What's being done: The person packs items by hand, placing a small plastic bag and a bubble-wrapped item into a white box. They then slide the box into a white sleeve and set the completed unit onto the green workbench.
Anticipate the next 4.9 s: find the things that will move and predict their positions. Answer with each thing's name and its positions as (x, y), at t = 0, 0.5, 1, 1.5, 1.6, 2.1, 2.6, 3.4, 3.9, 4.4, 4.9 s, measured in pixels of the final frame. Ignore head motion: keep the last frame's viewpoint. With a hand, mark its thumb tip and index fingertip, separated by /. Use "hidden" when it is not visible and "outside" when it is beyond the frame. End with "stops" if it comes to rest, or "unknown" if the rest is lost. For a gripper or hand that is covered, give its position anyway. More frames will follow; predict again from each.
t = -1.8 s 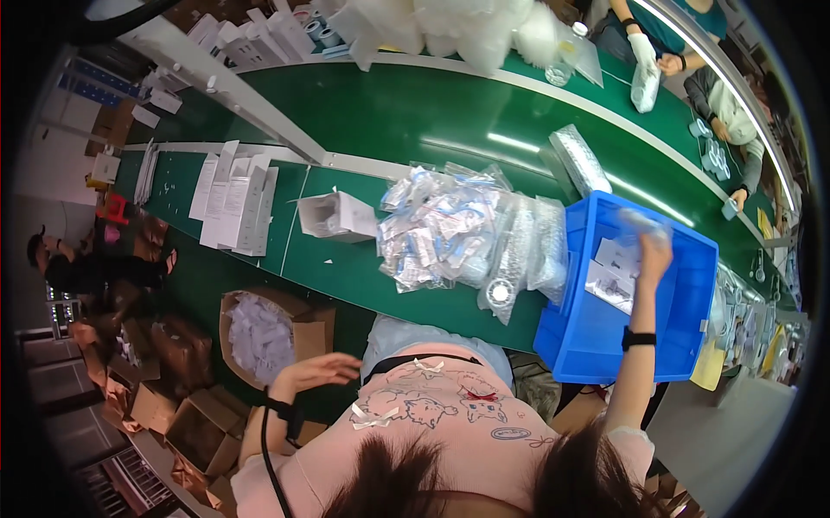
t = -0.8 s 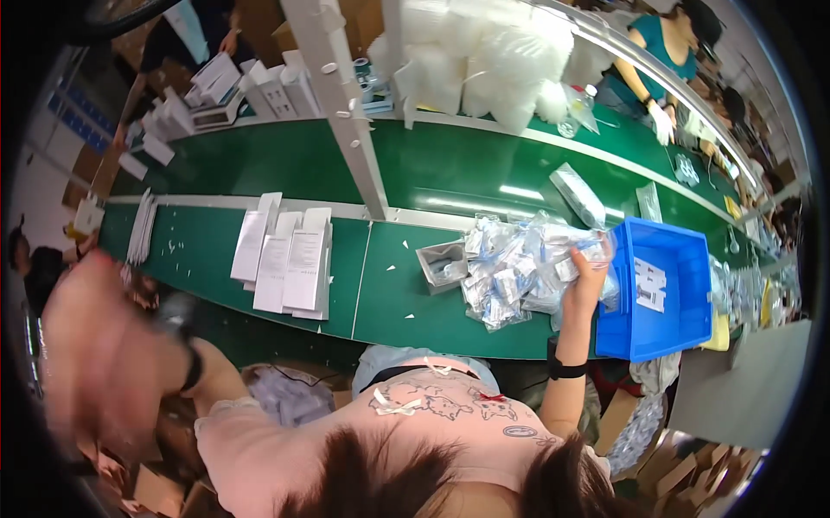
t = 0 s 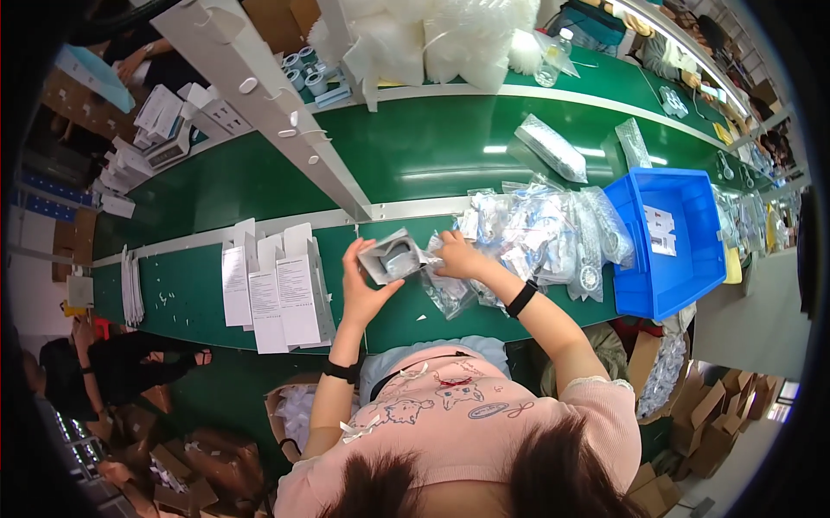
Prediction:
white cardboard box: (390, 258) (383, 252) (382, 262) (374, 263) (377, 262) (379, 254) (406, 209) (407, 73) (407, 73) (375, 95) (251, 136)
small clear accessory bag: (444, 251) (451, 240) (405, 243) (380, 258) (384, 256) (393, 248) hidden hidden hidden hidden hidden
white cardboard box: (298, 291) (298, 291) (298, 291) (298, 291) (298, 291) (298, 291) (300, 278) (403, 291) (389, 296) (385, 273) (395, 243)
bubble-wrapped item: (551, 148) (551, 148) (551, 148) (551, 148) (551, 148) (551, 148) (551, 148) (438, 157) (408, 167) (408, 167) (418, 164)
left hand: (402, 283)/(360, 240) (397, 269)/(364, 247) (375, 257)/(369, 261) (371, 253)/(369, 254) (372, 252)/(369, 254) (367, 247)/(367, 247) (318, 295)/(286, 264) (418, 288)/(390, 251) (402, 290)/(376, 254) (403, 290)/(371, 245) (413, 266)/(372, 237)
right hand: (444, 269)/(433, 248) (471, 236)/(467, 219) (423, 251)/(426, 232) (409, 262)/(393, 259) (412, 264)/(396, 262) (409, 290)/(393, 271) (424, 241)/(434, 194) (430, 160)/(445, 133) (417, 151)/(432, 121) (390, 133)/(416, 91) (420, 166)/(426, 110)

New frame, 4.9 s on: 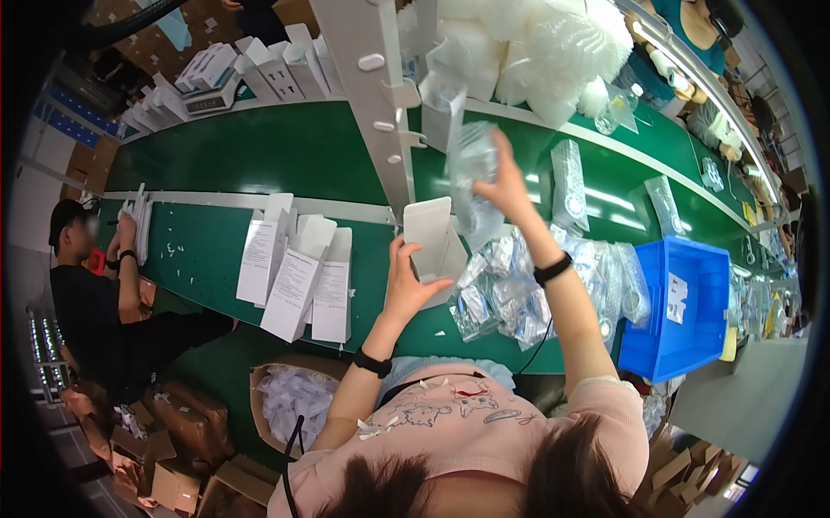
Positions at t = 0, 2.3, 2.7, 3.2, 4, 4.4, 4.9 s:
white cardboard box: (436, 255) (419, 308) (420, 304) (424, 294) (497, 211) (492, 122) (339, 132)
bubble-wrapped item: (475, 181) (424, 291) (423, 293) (422, 289) hidden hidden hidden
small clear accessory bag: hidden (423, 328) (422, 321) (425, 312) (488, 213) (477, 115) (444, 121)
bubble-wrapped item: (568, 185) (568, 185) (568, 185) (460, 206) (460, 320) stops
bubble-wrapped item: (665, 207) (665, 207) (665, 207) (665, 207) (665, 207) (665, 207) (560, 170)
white cardboard box: (296, 282) (296, 282) (296, 282) (296, 282) (296, 282) (296, 282) (323, 284)
left hand: (447, 281)/(415, 244) (412, 289)/(406, 283) (411, 298)/(406, 290) (424, 322)/(398, 279) (389, 285)/(357, 233) (355, 300)/(344, 257) (340, 316)/(309, 268)
right hand: (476, 184)/(495, 131) (441, 295)/(447, 285) (473, 167)/(500, 143) (465, 213)/(470, 193) (471, 252)/(480, 198) (456, 153)/(486, 120) (548, 177)/(555, 145)

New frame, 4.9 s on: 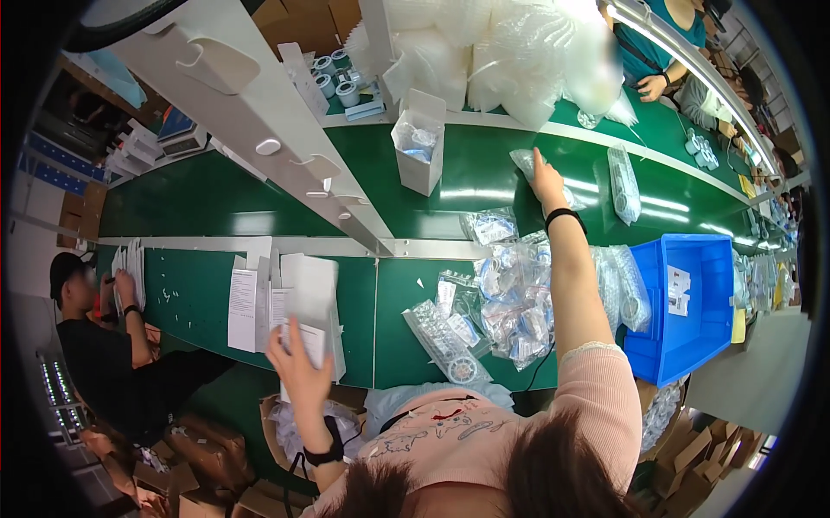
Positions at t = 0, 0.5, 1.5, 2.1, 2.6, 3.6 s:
bubble-wrapped item: (542, 180) (443, 340) (370, 335) (352, 338) hidden hidden
white cardboard box: (306, 324) (404, 296) (378, 301) (361, 326) (364, 320) (454, 151)
small clear accessory bag: (490, 227) (490, 227) (490, 227) (429, 216) (369, 333) (457, 155)
left hand: (328, 352)/(290, 310) (418, 345)/(366, 306) (408, 330)/(362, 323) (372, 340)/(359, 334) (357, 323)/(349, 323) (345, 340)/(327, 308)
right hand: (535, 182)/(540, 147) (448, 315)/(435, 280) (413, 309)/(411, 285) (443, 236)/(440, 220) (396, 352)/(383, 342) (453, 178)/(481, 117)

